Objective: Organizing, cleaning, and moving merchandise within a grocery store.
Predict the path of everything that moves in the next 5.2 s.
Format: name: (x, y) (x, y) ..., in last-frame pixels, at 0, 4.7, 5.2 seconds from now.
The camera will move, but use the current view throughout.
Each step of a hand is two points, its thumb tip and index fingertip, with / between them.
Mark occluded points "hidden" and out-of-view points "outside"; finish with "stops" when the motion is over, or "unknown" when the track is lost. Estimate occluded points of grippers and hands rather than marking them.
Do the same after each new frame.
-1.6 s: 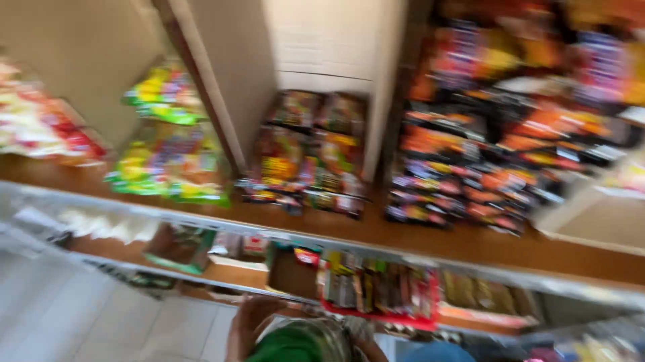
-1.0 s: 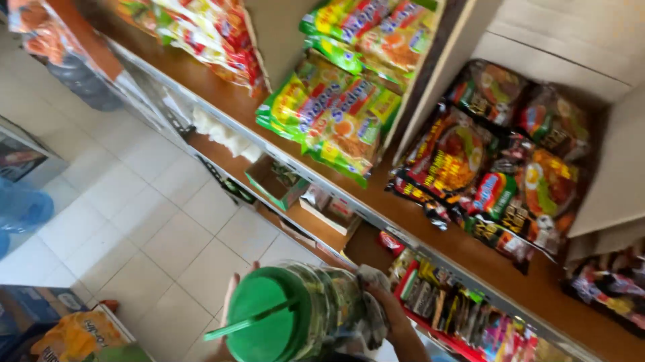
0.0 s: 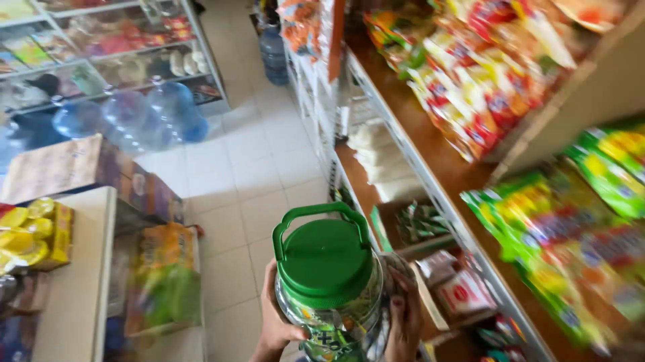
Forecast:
clear candy jar with green lid: (329, 292) outside outside
left hand: (304, 333)/(286, 254) outside outside

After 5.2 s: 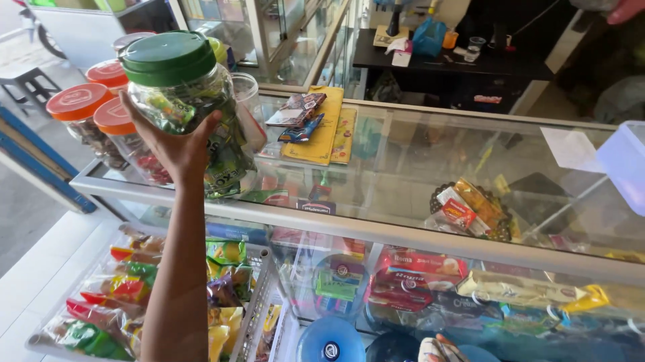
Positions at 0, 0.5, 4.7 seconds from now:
left hand: (217, 118)/(123, 96) (258, 131)/(192, 115) unknown

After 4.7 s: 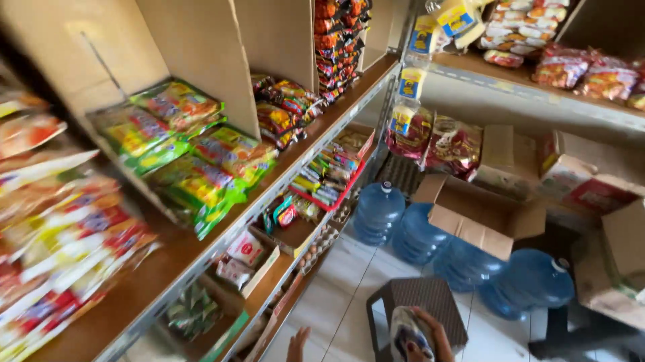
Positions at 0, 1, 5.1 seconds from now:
grey and white cleaning cloth: (409, 334) (372, 166) hidden
left hand: (319, 343)/(313, 318) (310, 231)/(307, 232) unknown
right hand: (412, 338)/(419, 313) (368, 165)/(366, 156) unknown

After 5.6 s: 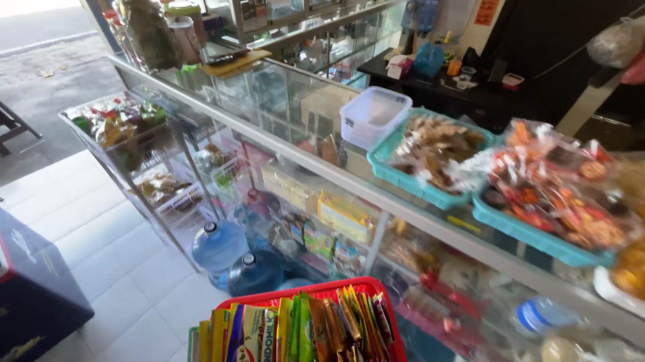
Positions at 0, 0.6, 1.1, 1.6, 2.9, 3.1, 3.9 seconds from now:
red plastic basket of sachets: hidden (300, 262) (285, 164) (298, 155) (339, 156) stops
grey and white cleaning cloth: hidden (436, 289) (382, 190) (378, 167) (289, 134) stops

